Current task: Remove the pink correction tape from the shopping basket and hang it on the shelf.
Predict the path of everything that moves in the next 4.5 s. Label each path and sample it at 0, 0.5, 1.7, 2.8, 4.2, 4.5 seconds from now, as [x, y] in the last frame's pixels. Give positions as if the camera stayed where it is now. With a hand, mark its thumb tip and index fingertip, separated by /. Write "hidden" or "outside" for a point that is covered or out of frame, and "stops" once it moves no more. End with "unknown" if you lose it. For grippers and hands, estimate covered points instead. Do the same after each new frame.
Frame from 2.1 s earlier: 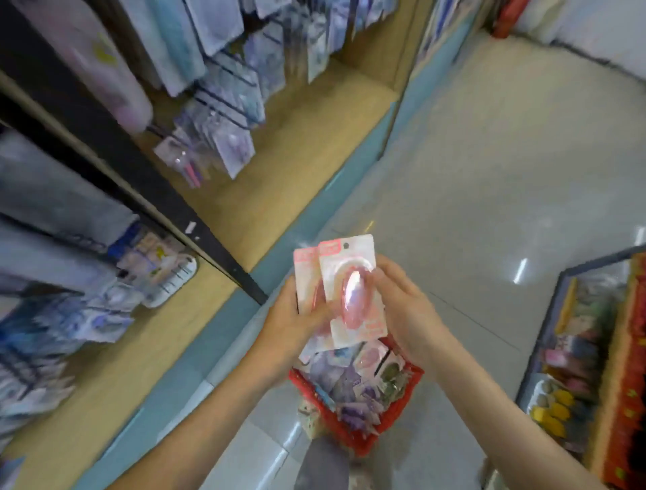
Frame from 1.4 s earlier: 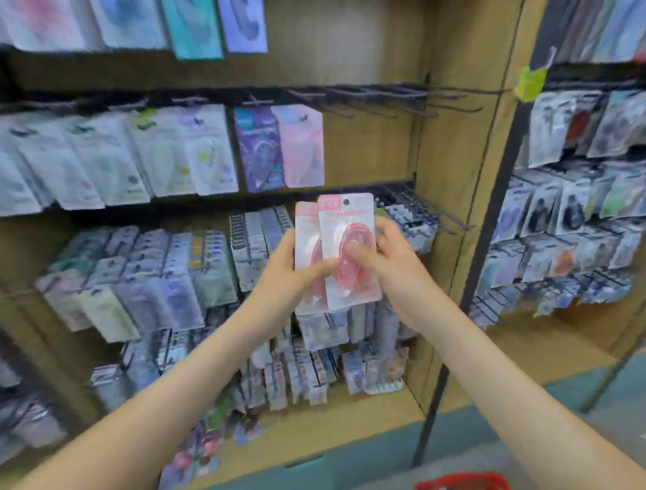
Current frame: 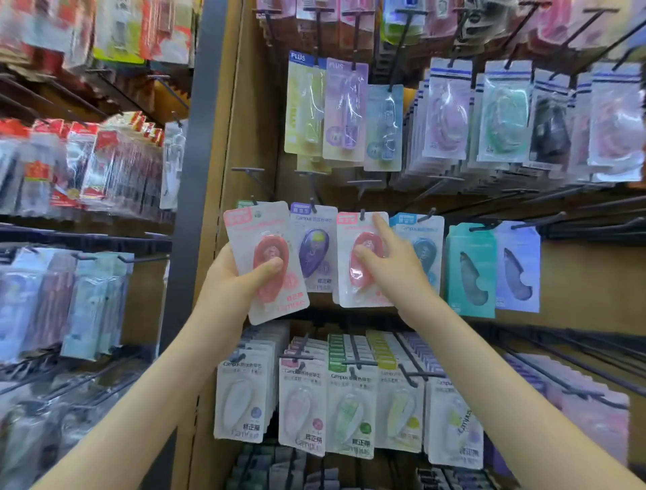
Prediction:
pink correction tape pack: [266, 262] [277, 260] [378, 259] [372, 256] hidden hidden
left hand: [282, 256]/[272, 233] [278, 258]/[270, 232] [312, 286]/[311, 243] [310, 270]/[310, 235] unknown
right hand: [357, 240]/[376, 207] [332, 253]/[372, 211] [370, 237]/[381, 200] [328, 254]/[371, 208] unknown

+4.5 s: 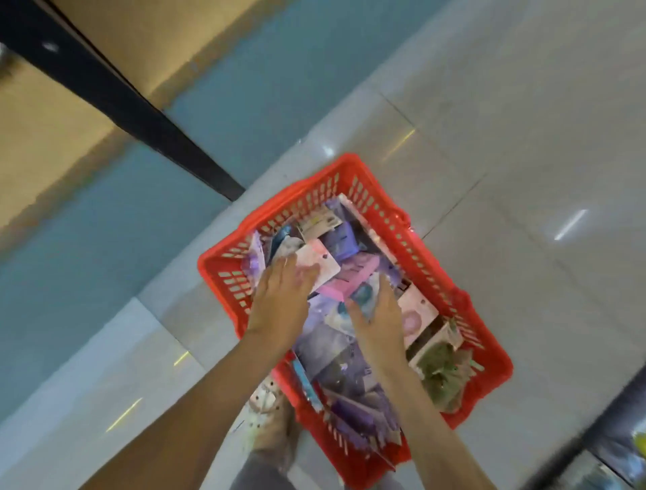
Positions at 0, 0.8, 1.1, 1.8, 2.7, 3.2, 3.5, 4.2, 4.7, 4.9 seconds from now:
pink correction tape pack: [412, 318] [412, 318] [412, 318] [389, 308] hidden hidden hidden hidden hidden hidden
pink correction tape pack: [314, 266] [300, 280] [308, 277] [324, 287] hidden hidden hidden hidden hidden hidden
pink box: [350, 276] [362, 300] [352, 279] [352, 279] [352, 279] hidden hidden hidden hidden hidden
left hand: [298, 321]/[307, 281] [309, 310]/[314, 267] [291, 329]/[298, 280] [344, 314]/[327, 266] unknown
right hand: [346, 299]/[377, 276] [376, 331]/[376, 310] [370, 309]/[364, 306] [379, 325]/[412, 282] unknown

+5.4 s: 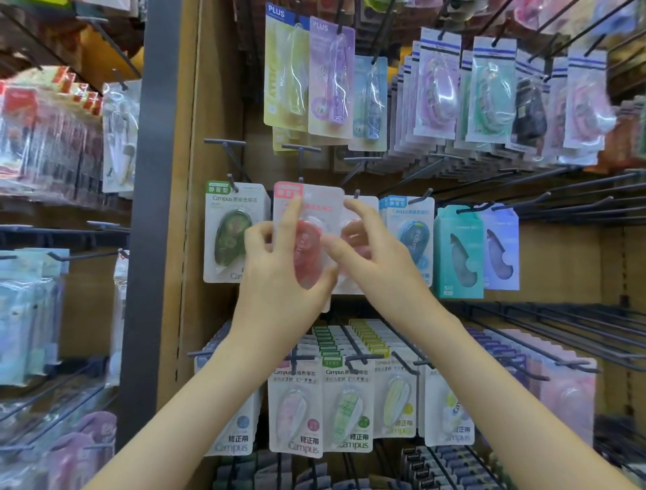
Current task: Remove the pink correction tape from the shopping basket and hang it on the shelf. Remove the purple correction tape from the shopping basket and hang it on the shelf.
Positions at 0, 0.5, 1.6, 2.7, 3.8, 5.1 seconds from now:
pink correction tape pack: [307, 247] [364, 240] [355, 243] [356, 235] stops
left hand: [331, 264]/[296, 190] [360, 241]/[337, 185] [291, 273]/[300, 223] outside unknown
right hand: [324, 232]/[334, 197] [370, 224]/[377, 183] [339, 240]/[360, 192] outside unknown

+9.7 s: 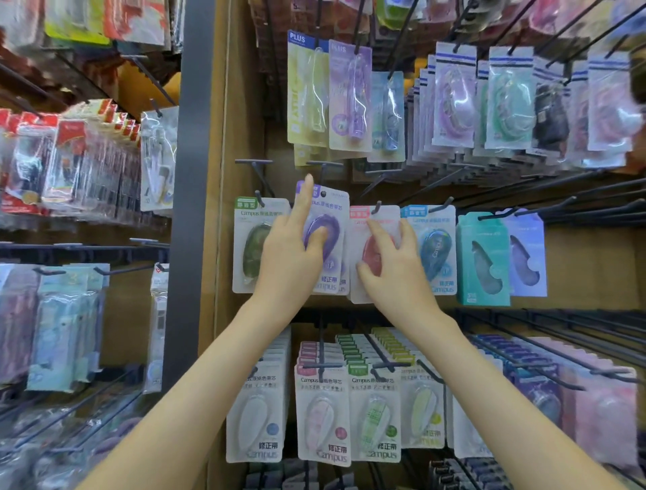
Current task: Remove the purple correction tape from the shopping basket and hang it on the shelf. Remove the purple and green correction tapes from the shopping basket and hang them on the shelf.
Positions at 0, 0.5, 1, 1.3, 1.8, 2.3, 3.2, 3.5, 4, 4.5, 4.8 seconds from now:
left hand: [321, 224]/[304, 173] [334, 258]/[310, 214] [335, 261]/[316, 220] [544, 415]/[517, 356] unknown
right hand: [358, 257]/[368, 213] [350, 267]/[376, 211] [368, 271]/[397, 216] [552, 408]/[543, 341] unknown

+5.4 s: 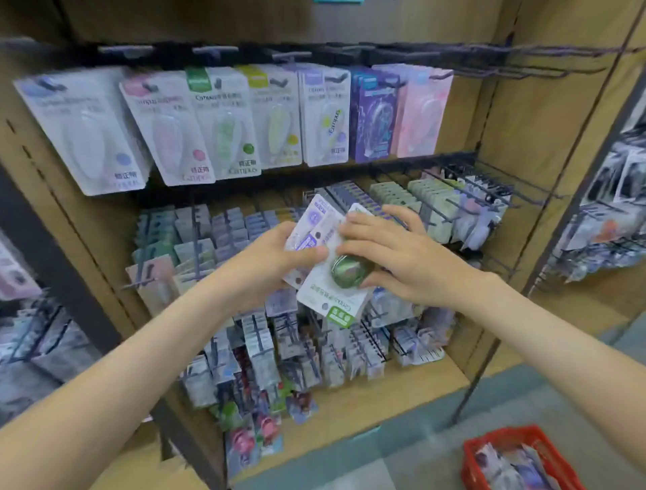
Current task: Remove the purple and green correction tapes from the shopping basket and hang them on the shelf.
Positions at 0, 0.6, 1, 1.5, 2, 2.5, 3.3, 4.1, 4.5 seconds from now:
green correction tape pack: [345, 271] outside outside outside outside outside hidden outside outside
purple correction tape pack: [316, 228] [270, 17] outside outside hidden hidden outside outside outside
purple correction tape pack: [300, 265] outside outside hidden hidden hidden hidden outside outside
left hand: [327, 253]/[324, 241] outside outside unknown
right hand: [358, 274]/[340, 240] outside outside outside outside outside outside outside outside

